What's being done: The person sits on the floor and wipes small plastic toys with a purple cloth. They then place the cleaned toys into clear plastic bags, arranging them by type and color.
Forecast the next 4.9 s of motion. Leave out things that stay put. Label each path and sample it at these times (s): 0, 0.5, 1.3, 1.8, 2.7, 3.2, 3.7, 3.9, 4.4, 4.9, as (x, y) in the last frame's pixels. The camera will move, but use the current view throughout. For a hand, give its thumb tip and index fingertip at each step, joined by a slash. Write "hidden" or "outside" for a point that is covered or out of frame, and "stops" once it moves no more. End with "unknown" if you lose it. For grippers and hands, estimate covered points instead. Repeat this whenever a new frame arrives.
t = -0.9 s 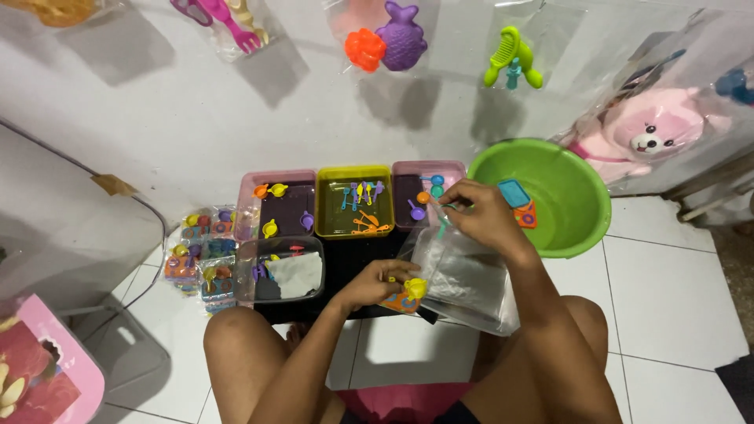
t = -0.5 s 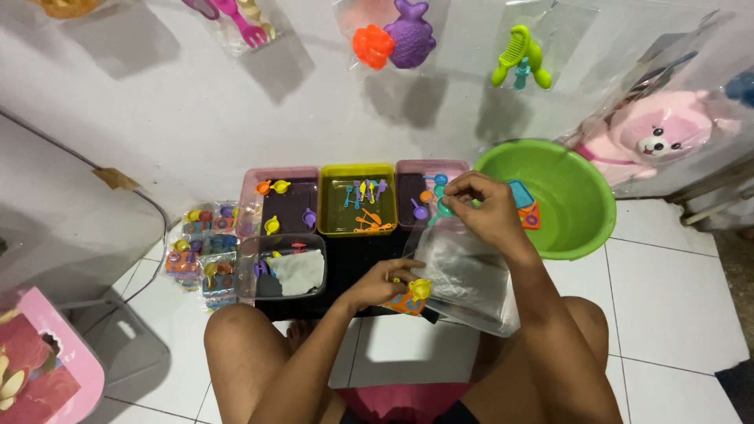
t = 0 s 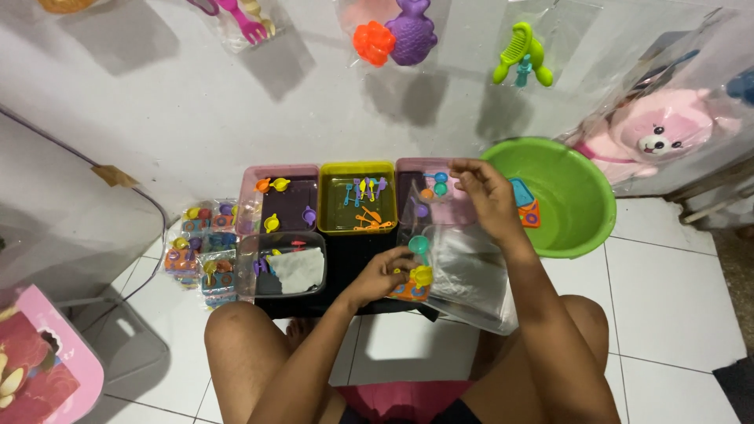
clear plastic bag with orange toy stove and yellow pot: (417, 259) (406, 247) (397, 247) (390, 245) (391, 252) (409, 250) stops
small teal toy pan: (419, 246) (405, 234) (386, 234) (377, 236) (384, 235) (407, 231) (405, 241) (404, 242) (404, 243) (399, 254)
left hand: (403, 280)/(416, 251) (403, 266)/(408, 243) (395, 245)/(395, 234) (382, 240)/(389, 239) (376, 236)/(385, 229) (406, 273)/(406, 243) (402, 270)/(405, 248) (401, 272)/(406, 252) (402, 271)/(407, 243) (413, 274)/(410, 241)
right hand: (464, 174)/(455, 163) (422, 252)/(420, 224) (407, 245)/(411, 232) (397, 250)/(403, 236) (394, 247)/(400, 221) (414, 230)/(418, 219) (411, 234)/(413, 226) (409, 235)/(414, 223) (411, 233)/(416, 227) (413, 225)/(419, 218)

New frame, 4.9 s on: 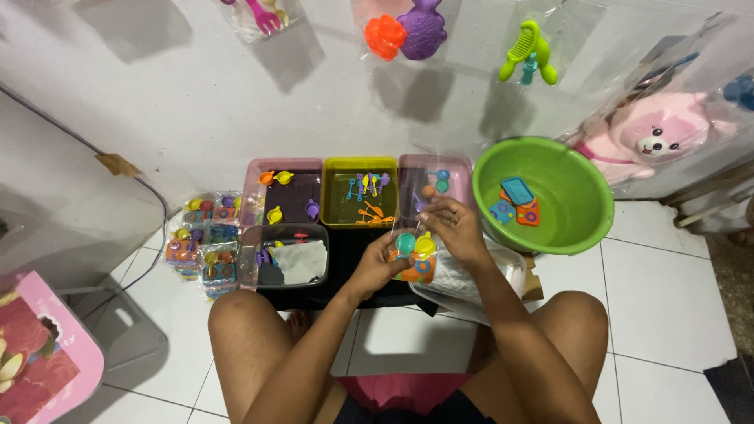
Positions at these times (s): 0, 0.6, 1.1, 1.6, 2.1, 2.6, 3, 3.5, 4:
clear plastic bag with orange toy stove and yellow pot: (416, 244) (406, 238) (400, 233) (400, 224) (397, 226) (399, 226) (395, 234) (407, 236) (398, 220)
small teal toy pan: (405, 244) (398, 240) (392, 236) (389, 235) (385, 231) (387, 232) (382, 237) (397, 228) (385, 214)
left hand: (419, 264)/(416, 231) (392, 232)/(401, 225) (384, 224)/(392, 221) (379, 220)/(370, 208) (377, 220)/(369, 217) (382, 228)/(383, 218) (379, 225)/(375, 232) (402, 250)/(398, 220) (392, 236)/(381, 210)
right hand: (420, 215)/(426, 209) (424, 215)/(423, 213) (426, 215)/(427, 208) (426, 215)/(438, 208) (418, 222)/(419, 215) (416, 224)/(414, 220) (418, 227)/(417, 223) (439, 207)/(445, 185) (407, 239)/(410, 216)

